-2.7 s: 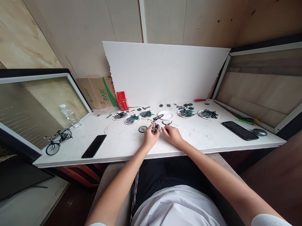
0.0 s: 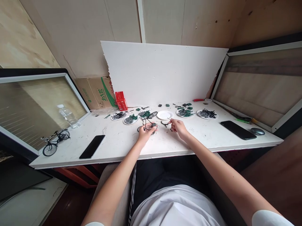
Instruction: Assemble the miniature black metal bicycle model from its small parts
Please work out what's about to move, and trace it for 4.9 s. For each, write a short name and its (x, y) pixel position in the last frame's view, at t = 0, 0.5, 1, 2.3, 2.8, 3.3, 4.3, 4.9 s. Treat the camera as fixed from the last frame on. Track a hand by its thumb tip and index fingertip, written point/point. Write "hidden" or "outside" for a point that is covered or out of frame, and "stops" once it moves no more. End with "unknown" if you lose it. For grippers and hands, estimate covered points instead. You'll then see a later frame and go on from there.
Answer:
partly assembled miniature black bicycle: (148, 124) (150, 125) (151, 125) (152, 126) (156, 127) stops
left hand: (156, 126)/(154, 123) (157, 128)/(155, 125) (157, 129)/(155, 125) (158, 130)/(156, 127) (163, 133)/(161, 129) stops
right hand: (170, 119)/(169, 124) (168, 121)/(167, 125) (168, 129)/(166, 126) (165, 129)/(163, 131) (162, 129)/(161, 131) stops

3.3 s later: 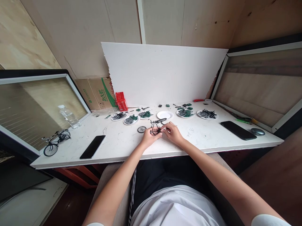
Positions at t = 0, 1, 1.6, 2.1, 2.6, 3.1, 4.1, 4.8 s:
partly assembled miniature black bicycle: (156, 127) (156, 128) (156, 127) (152, 126) (145, 122) (137, 122) (142, 124) (143, 124)
left hand: (163, 134)/(161, 130) (163, 134)/(161, 129) (162, 133)/(160, 129) (158, 130)/(156, 127) (152, 125)/(150, 124) (144, 123)/(141, 122) (148, 127)/(146, 124) (148, 127)/(146, 124)
right hand: (162, 129)/(161, 131) (162, 129)/(162, 130) (162, 129)/(161, 129) (162, 129)/(163, 128) (163, 129)/(163, 129) (163, 129)/(163, 128) (159, 121)/(158, 121) (159, 120)/(158, 121)

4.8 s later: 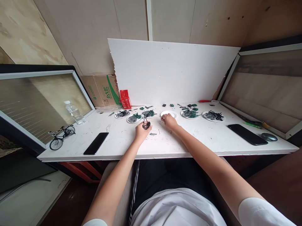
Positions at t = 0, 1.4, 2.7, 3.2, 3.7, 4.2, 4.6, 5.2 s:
partly assembled miniature black bicycle: (146, 122) (158, 125) (159, 126) (156, 125) stops
left hand: (152, 126)/(150, 123) (166, 131)/(165, 128) (167, 132)/(164, 129) (162, 129)/(159, 125) stops
right hand: (163, 119)/(162, 121) (167, 127)/(163, 129) (164, 128)/(165, 127) (166, 126)/(161, 123) (164, 127)/(163, 127) (165, 127)/(162, 127) (164, 129)/(161, 128) (164, 128)/(164, 127)

